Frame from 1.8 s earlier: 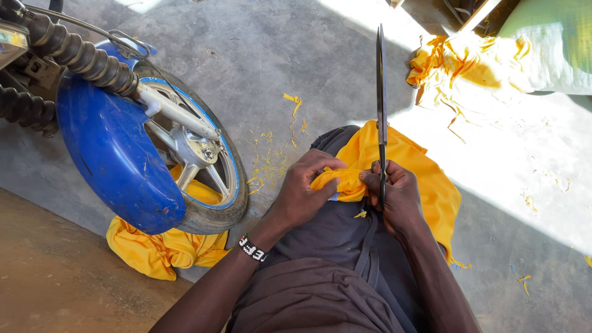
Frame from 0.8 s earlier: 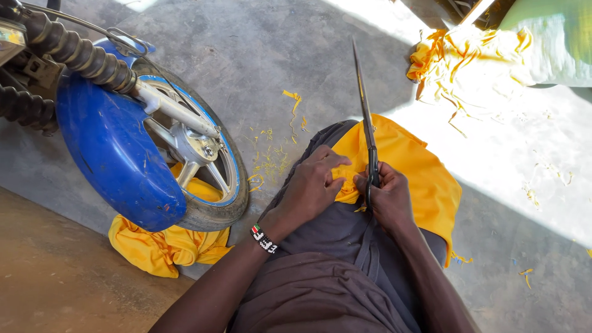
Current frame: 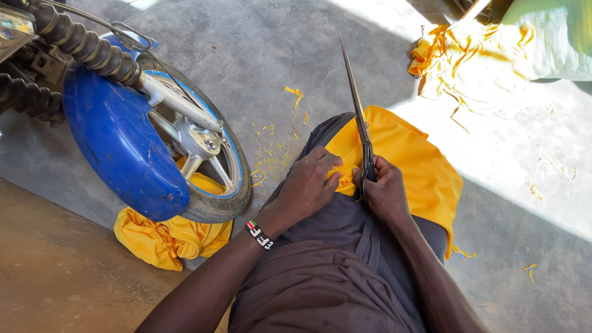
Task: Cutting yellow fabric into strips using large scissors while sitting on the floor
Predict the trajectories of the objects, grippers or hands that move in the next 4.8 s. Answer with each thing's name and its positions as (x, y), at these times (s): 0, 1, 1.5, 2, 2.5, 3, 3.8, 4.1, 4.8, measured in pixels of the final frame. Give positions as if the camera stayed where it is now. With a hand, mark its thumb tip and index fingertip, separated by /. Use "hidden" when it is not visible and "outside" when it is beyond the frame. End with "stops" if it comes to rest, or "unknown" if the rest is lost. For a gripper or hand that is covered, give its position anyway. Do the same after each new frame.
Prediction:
large black-handled tailor scissors: (363, 131) (426, 192) (415, 189) (416, 192) (407, 183) (348, 115) (382, 115) (395, 120) (407, 122)
yellow garment with blue-striped cuff: (400, 161) (394, 166) (391, 166) (400, 164) (401, 163) (413, 170) (415, 168) stops
left hand: (338, 171)/(339, 168) (329, 168)/(331, 171) (329, 166)/(330, 167) (326, 160)/(330, 164) (312, 153)/(319, 153) (315, 167)/(320, 160) (352, 162)/(351, 143) (351, 163)/(343, 152) (315, 138)/(316, 156)
right hand: (350, 170)/(361, 176) (458, 244)/(499, 238) (448, 234)/(480, 228) (454, 242)/(482, 238) (434, 229)/(465, 229) (341, 167)/(358, 166) (346, 169)/(363, 170) (353, 167)/(373, 169) (362, 164)/(382, 169)

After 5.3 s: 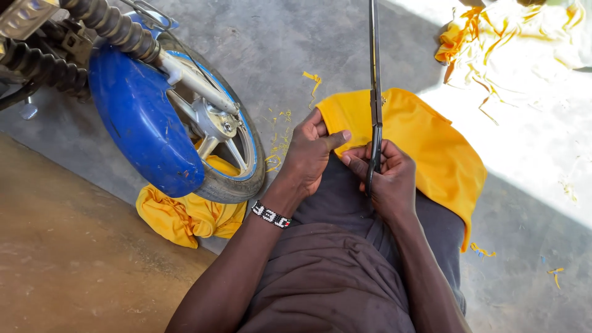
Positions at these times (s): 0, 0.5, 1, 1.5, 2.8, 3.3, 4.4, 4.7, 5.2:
large black-handled tailor scissors: (376, 102) (387, 157) (398, 165) (379, 159) (383, 161) (383, 165) stops
yellow garment with blue-striped cuff: (407, 146) (410, 133) (410, 127) (407, 130) (404, 133) stops
left hand: (353, 130)/(339, 103) (356, 140)/(331, 96) (360, 141)/(341, 108) (355, 147)/(339, 101) (354, 140)/(348, 119) (359, 154)/(346, 117) (354, 150)/(346, 117) (356, 152)/(348, 119) (357, 152)/(349, 122)
right hand: (343, 156)/(364, 156) (386, 208)/(410, 204) (395, 220)/(431, 220) (374, 222)/(404, 209) (377, 215)/(414, 216) (372, 225)/(413, 220) stops

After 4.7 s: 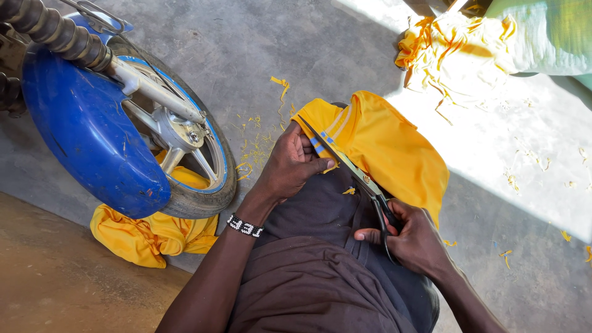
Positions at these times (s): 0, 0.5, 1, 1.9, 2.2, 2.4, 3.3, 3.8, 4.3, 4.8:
large black-handled tailor scissors: (362, 177) (362, 177) (361, 173) (368, 174) (372, 176) (370, 176) (385, 140) (386, 126) (386, 105) (369, 117)
yellow garment with blue-striped cuff: (382, 146) (382, 146) (381, 143) (385, 144) (386, 144) (386, 144) (397, 147) (398, 151) (393, 149) (394, 148)
left hand: (334, 164)/(325, 130) (336, 163)/(326, 133) (340, 162)/(327, 134) (345, 162)/(331, 138) (347, 167)/(333, 145) (351, 173)/(334, 150) (361, 196)/(372, 176) (343, 166)/(348, 134) (326, 152)/(337, 138) (270, 127)/(278, 132)
right hand: (355, 234)/(394, 230) (354, 237)/(393, 226) (357, 233)/(386, 223) (363, 233)/(396, 222) (374, 230)/(402, 226) (367, 234)/(397, 224) (367, 196)/(384, 191) (367, 177)/(378, 179) (363, 153)/(376, 161) (357, 163)/(369, 172)

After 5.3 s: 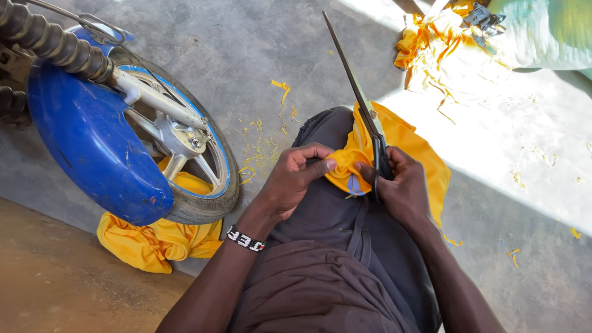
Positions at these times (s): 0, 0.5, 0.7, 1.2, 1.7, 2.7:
large black-handled tailor scissors: (370, 116) (398, 176) (399, 172) (400, 172) (409, 133) (372, 154)
left hand: (337, 162)/(341, 162) (336, 141)/(341, 140) (334, 140)/(342, 137) (338, 138)/(342, 137) (353, 155)/(353, 146) (310, 185)/(320, 175)
right hand: (359, 167)/(376, 172) (395, 224)/(425, 216) (396, 221)/(425, 212) (401, 220)/(429, 210) (390, 190)/(413, 185) (357, 200)/(370, 192)

